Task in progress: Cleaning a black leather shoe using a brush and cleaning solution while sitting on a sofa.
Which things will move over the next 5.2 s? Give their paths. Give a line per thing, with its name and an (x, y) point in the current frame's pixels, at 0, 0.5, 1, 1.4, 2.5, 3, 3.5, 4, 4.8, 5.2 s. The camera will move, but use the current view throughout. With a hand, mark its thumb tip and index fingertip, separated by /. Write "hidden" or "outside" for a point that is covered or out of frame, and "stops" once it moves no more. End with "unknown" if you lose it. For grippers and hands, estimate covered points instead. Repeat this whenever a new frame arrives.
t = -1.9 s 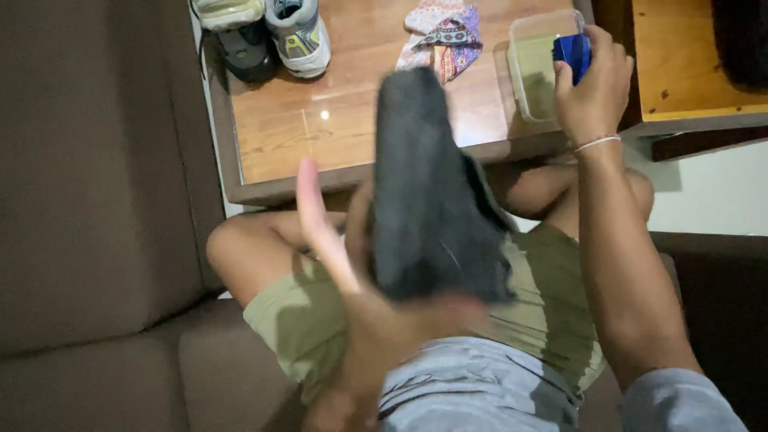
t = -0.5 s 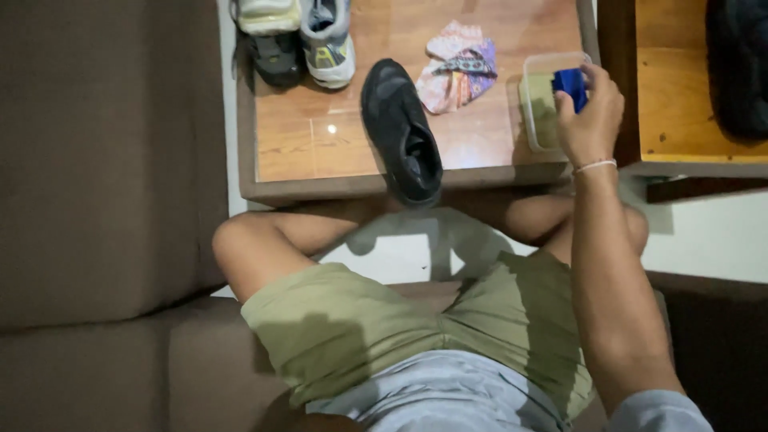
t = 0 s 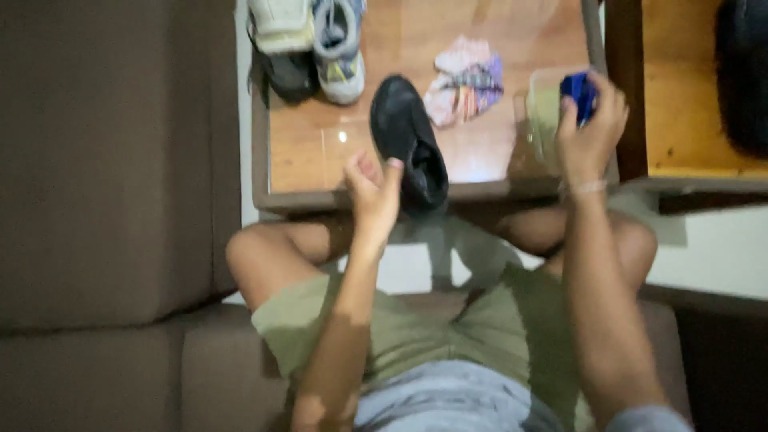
black leather shoe: (409, 144) (416, 157) (423, 256) (431, 360) (457, 389) (430, 318) (407, 294) (393, 281) (417, 241) (434, 243)
blue shoe brush: (577, 97) (431, 186) (443, 179) (472, 223) (481, 281) (452, 297) (423, 343) (423, 348) (558, 106) (548, 125)
left hand: (398, 168)/(370, 160) (408, 192)/(393, 140) (430, 229)/(419, 202) (398, 280)/(387, 227) (421, 298)/(394, 229) (418, 268)/(394, 219) (395, 252)/(353, 194) (381, 231)/(336, 187) (393, 233)/(376, 198) (411, 228)/(397, 191)
right hand: (568, 107)/(586, 79) (425, 200)/(430, 170) (435, 215)/(423, 193) (461, 244)/(463, 227) (464, 303)/(473, 287) (442, 319)/(438, 310) (426, 359)/(414, 350) (422, 354)/(418, 342) (550, 110)/(571, 87) (528, 145)/(545, 121)

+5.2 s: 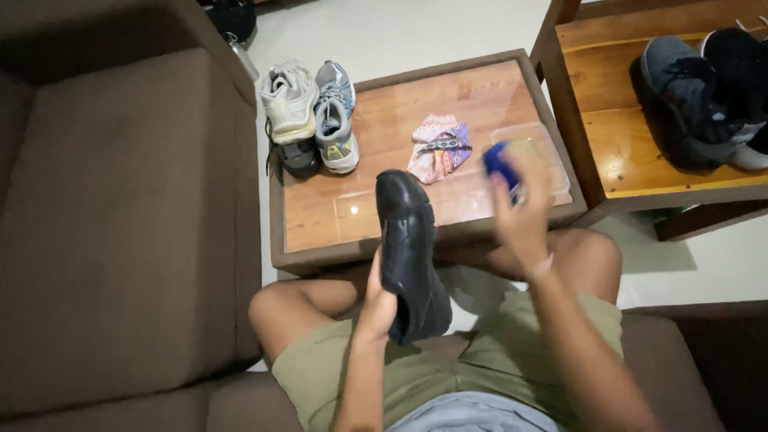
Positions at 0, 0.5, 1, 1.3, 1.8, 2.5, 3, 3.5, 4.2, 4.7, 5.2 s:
black leather shoe: (410, 258) (413, 276) (416, 282) (415, 288) (414, 290) (422, 294) (406, 283) (379, 260) (405, 271) (381, 248) (370, 269)
blue shoe brush: (500, 167) (438, 258) (436, 262) (418, 283) (443, 233) (479, 242) (449, 287) (420, 351) (433, 293) (526, 179) (528, 150)
left hand: (405, 263)/(391, 235) (426, 298)/(379, 251) (403, 332)/(372, 265) (401, 337)/(367, 269) (406, 348)/(349, 279) (410, 348)/(368, 278) (402, 305)/(377, 269) (377, 280)/(376, 264) (394, 275)/(385, 261) (384, 285)/(364, 248) (345, 261)/(364, 256)
right hand: (489, 184)/(496, 164) (439, 273)/(431, 253) (436, 281)/(421, 269) (424, 291)/(409, 281) (439, 256)/(423, 242) (466, 266)/(465, 245) (442, 319)/(447, 291) (422, 371)/(421, 340) (425, 318)/(426, 290) (514, 187)/(526, 166) (521, 157)/(531, 137)

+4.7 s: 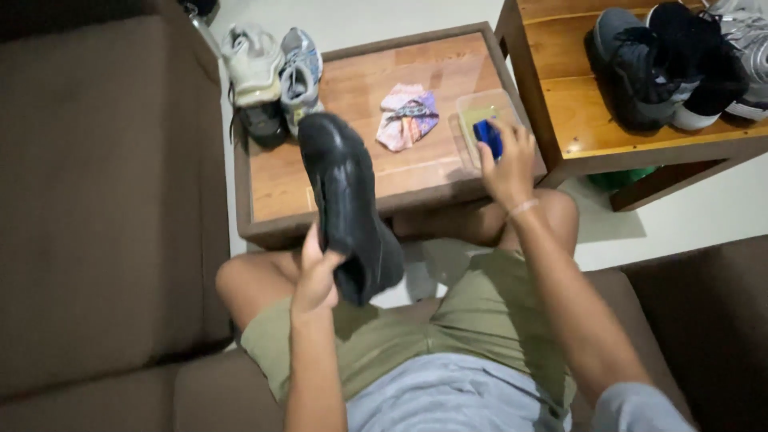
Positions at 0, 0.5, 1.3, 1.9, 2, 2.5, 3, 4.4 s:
black leather shoe: (348, 210) (338, 235) (370, 222) (322, 212) (325, 210) (325, 226) (296, 224) (369, 216)
blue shoe brush: (487, 138) (490, 113) (342, 174) (372, 276) (373, 272) (377, 273) (387, 278) (385, 175)
left hand: (351, 246)/(331, 211) (312, 226)/(331, 223) (315, 232)/(337, 207) (293, 261)/(292, 204) (304, 259)/(297, 213) (274, 265)/(256, 253) (256, 271)/(249, 265) (325, 208)/(349, 205)
right hand: (476, 147)/(487, 124) (483, 121)/(492, 100) (353, 208)/(338, 176) (372, 294)/(364, 262) (373, 289)/(369, 256) (375, 297)/(368, 269) (383, 298)/(375, 278) (394, 186)/(384, 167)

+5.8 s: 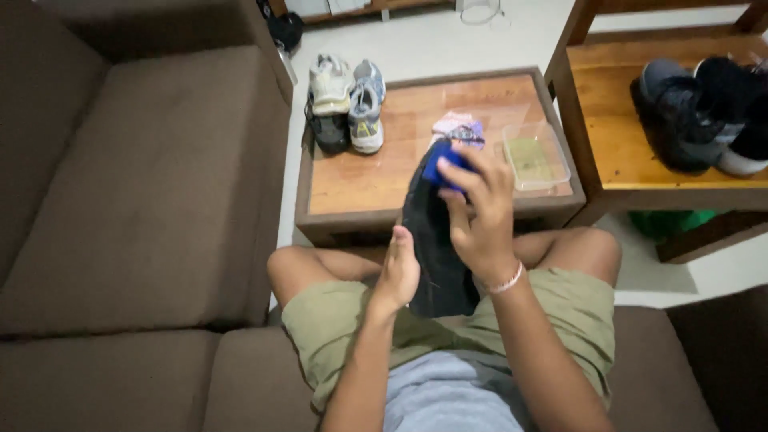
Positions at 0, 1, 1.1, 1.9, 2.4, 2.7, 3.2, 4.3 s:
black leather shoe: (434, 234) (374, 193) (376, 186) (368, 209) (375, 203) (382, 203) (391, 197) (396, 231)
blue shoe brush: (445, 167) (433, 254) (433, 239) (433, 247) (414, 245) (420, 241) (419, 221) (521, 142)
left hand: (393, 226)/(399, 218) (345, 218)/(341, 207) (350, 217)/(344, 206) (343, 225)/(337, 234) (340, 225)/(328, 225) (364, 232)/(352, 220) (373, 231)/(362, 212) (374, 214)/(408, 217)
right hand: (442, 196)/(433, 175) (424, 264)/(421, 241) (424, 260)/(422, 236) (425, 266)/(419, 252) (412, 267)/(405, 250) (415, 260)/(408, 244) (410, 241)/(407, 220) (508, 149)/(518, 133)

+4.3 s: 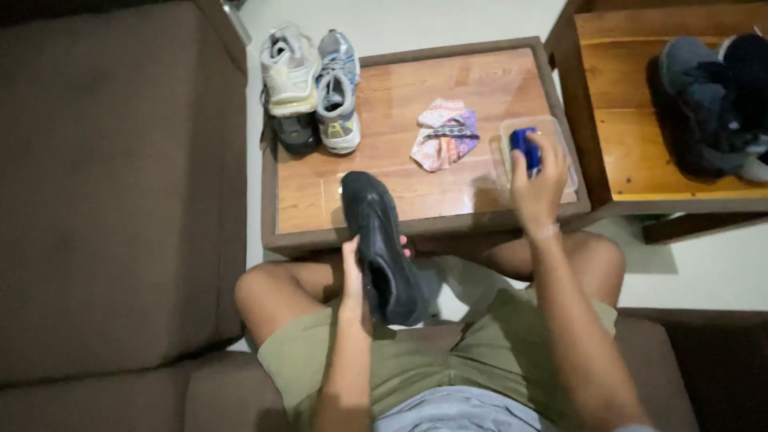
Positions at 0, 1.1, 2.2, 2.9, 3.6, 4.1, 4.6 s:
black leather shoe: (380, 248) (416, 297) (418, 307) (380, 258) (361, 258) (346, 278) (378, 290)
blue shoe brush: (524, 148) (461, 285) (464, 277) (431, 343) (426, 313) (427, 363) (436, 325)
left hand: (355, 231)/(393, 230) (415, 276)/(387, 233) (410, 289)/(389, 248) (370, 252)/(350, 221) (338, 258)/(328, 229) (320, 268)/(343, 258) (336, 272)/(373, 255)
right hand: (509, 154)/(522, 137) (457, 294)/(454, 282) (464, 287)/(466, 270) (434, 363)/(436, 333) (434, 340)/(434, 310) (431, 383)/(424, 352) (434, 356)/(430, 325)

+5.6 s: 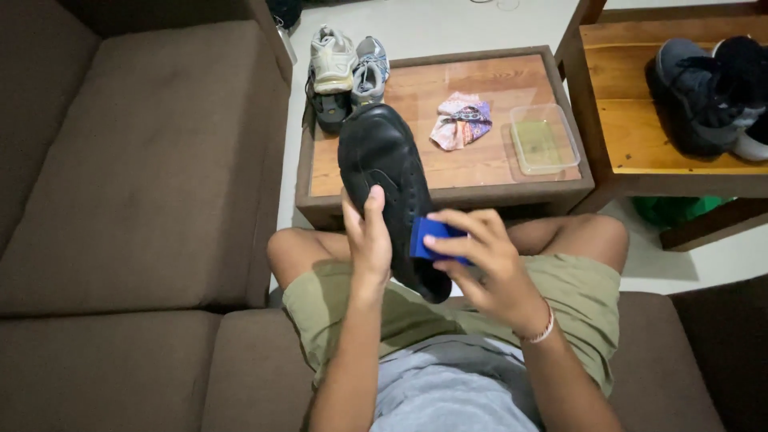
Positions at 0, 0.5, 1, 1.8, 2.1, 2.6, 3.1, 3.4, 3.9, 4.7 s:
black leather shoe: (394, 196) (414, 212) (413, 216) (403, 206) (423, 214) (411, 201) (371, 193) (367, 192) (371, 200) (384, 204)
blue shoe brush: (437, 240) (450, 207) (457, 214) (459, 230) (470, 207) (466, 243) (465, 261) (482, 232) (482, 220) (463, 219)
left hand: (383, 184)/(367, 171) (408, 195)/(381, 177) (394, 188)/(377, 176) (376, 187)/(374, 175) (395, 188)/(385, 173) (387, 172)/(388, 170) (342, 171)/(354, 167) (342, 183)/(339, 179) (404, 220)/(375, 188) (397, 260)/(388, 245)
right hand: (436, 255)/(427, 235) (452, 229)/(446, 210) (454, 240)/(457, 206) (461, 256)/(461, 224) (475, 231)/(474, 201) (473, 267)/(469, 239) (471, 282)/(471, 256) (483, 254)/(496, 228) (470, 242)/(482, 221) (457, 239)/(457, 222)

